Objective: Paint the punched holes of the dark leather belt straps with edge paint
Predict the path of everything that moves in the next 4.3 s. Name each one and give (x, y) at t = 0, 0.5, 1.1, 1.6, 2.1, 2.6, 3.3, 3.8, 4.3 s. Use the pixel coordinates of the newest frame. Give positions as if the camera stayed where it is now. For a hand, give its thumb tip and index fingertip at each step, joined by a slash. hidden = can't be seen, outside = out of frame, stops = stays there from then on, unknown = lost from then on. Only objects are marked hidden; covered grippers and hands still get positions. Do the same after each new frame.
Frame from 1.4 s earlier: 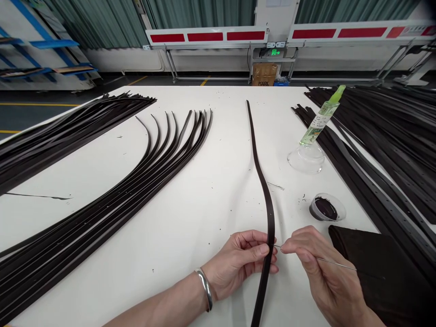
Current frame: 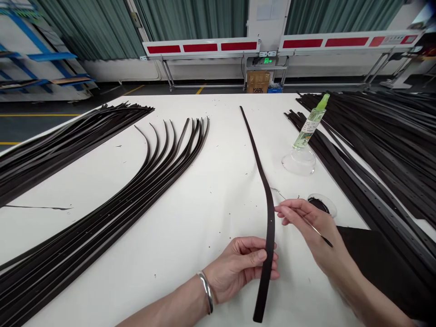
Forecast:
dark leather belt strap: (270, 204) (267, 191) (266, 191) (269, 205) (268, 207) (268, 207) (267, 207) (246, 238) (221, 276)
thin metal paint applicator needle: (307, 221) (339, 198) (336, 198) (338, 233) (318, 256) (315, 257) (346, 248) hidden hidden
left hand: (270, 253)/(275, 250) (270, 243)/(271, 241) (270, 243)/(271, 241) (270, 248)/(272, 244) stops
right hand: (291, 209)/(286, 207) (335, 197)/(326, 207) (329, 198)/(322, 208) (331, 232)/(314, 238) (301, 255)/(287, 256) (296, 257)/(282, 259) (328, 244)/(303, 238) (266, 188)/(259, 191) (224, 166)/(229, 164)

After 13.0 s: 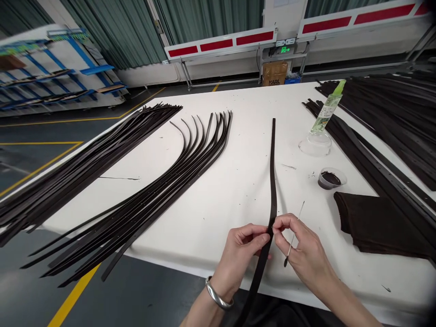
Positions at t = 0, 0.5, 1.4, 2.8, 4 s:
dark leather belt strap: (270, 233) (269, 230) (270, 231) (286, 221) (281, 222)
thin metal paint applicator needle: (294, 234) (317, 235) (301, 213) (311, 220) (302, 209)
left hand: (271, 233)/(277, 230) (269, 231)/(272, 231) (278, 251)/(264, 234) (285, 232)/(286, 229) (278, 216)/(287, 218)
right hand: (277, 230)/(276, 232) (293, 229)/(288, 223) (282, 202)/(275, 202) (292, 210)/(293, 221) (284, 201)/(275, 201)

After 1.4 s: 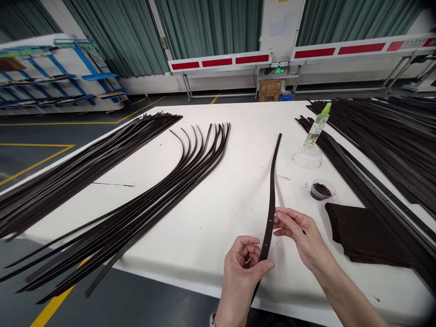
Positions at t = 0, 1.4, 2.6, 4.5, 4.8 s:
dark leather belt strap: (267, 240) (282, 230) (277, 232) (274, 200) (268, 201)
thin metal paint applicator needle: (296, 223) (305, 229) (297, 218) hidden hidden
left hand: (274, 260)/(261, 243) (281, 241)/(282, 238) (274, 225)/(283, 228) (274, 201)/(279, 201) (270, 199)/(273, 198)
right hand: (278, 211)/(272, 212) (288, 219)/(288, 230) (279, 210)/(271, 211) unknown

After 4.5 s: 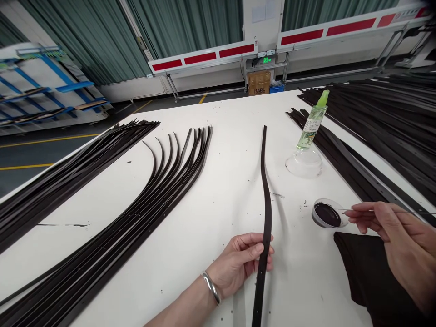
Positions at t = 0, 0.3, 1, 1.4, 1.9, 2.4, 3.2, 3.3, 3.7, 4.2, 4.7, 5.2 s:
dark leather belt strap: (266, 242) (257, 245) (257, 250) (260, 250) (267, 251) (268, 256) (262, 267) (265, 265) (269, 261) (269, 261) (268, 268) (264, 271)
thin metal paint applicator needle: hidden hidden (287, 232) (293, 232) (297, 220) (298, 219) (294, 243) (298, 245) (302, 243) (297, 239) (295, 238) (287, 239)
left hand: (265, 246)/(273, 241) (260, 243)/(265, 238) (263, 263)/(267, 253) (262, 250)/(267, 248) (263, 252)/(280, 249) (269, 263)/(278, 255) (260, 278)/(271, 270) (264, 275)/(275, 267) (268, 268)/(278, 261) (269, 272)/(278, 261) (267, 270)/(276, 258) (264, 260)/(273, 251)

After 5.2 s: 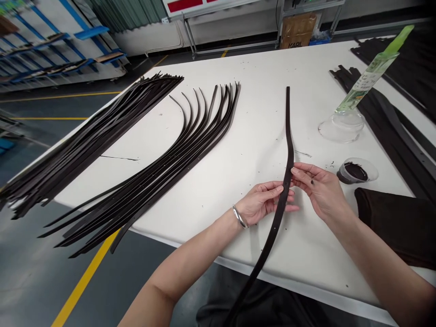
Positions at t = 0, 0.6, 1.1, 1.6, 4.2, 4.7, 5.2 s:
dark leather belt strap: (283, 198) (282, 198) (283, 199) (284, 200) hidden (290, 176) (289, 184)
thin metal paint applicator needle: (309, 178) (310, 181) (311, 183) (311, 180) (375, 154) (380, 157) (335, 184)
right hand: (294, 170)/(294, 166) (293, 173)/(294, 166) (293, 175)/(295, 168) (294, 175)/(296, 169) (364, 156)/(351, 166) (401, 150)/(372, 159) (328, 186)/(313, 185)

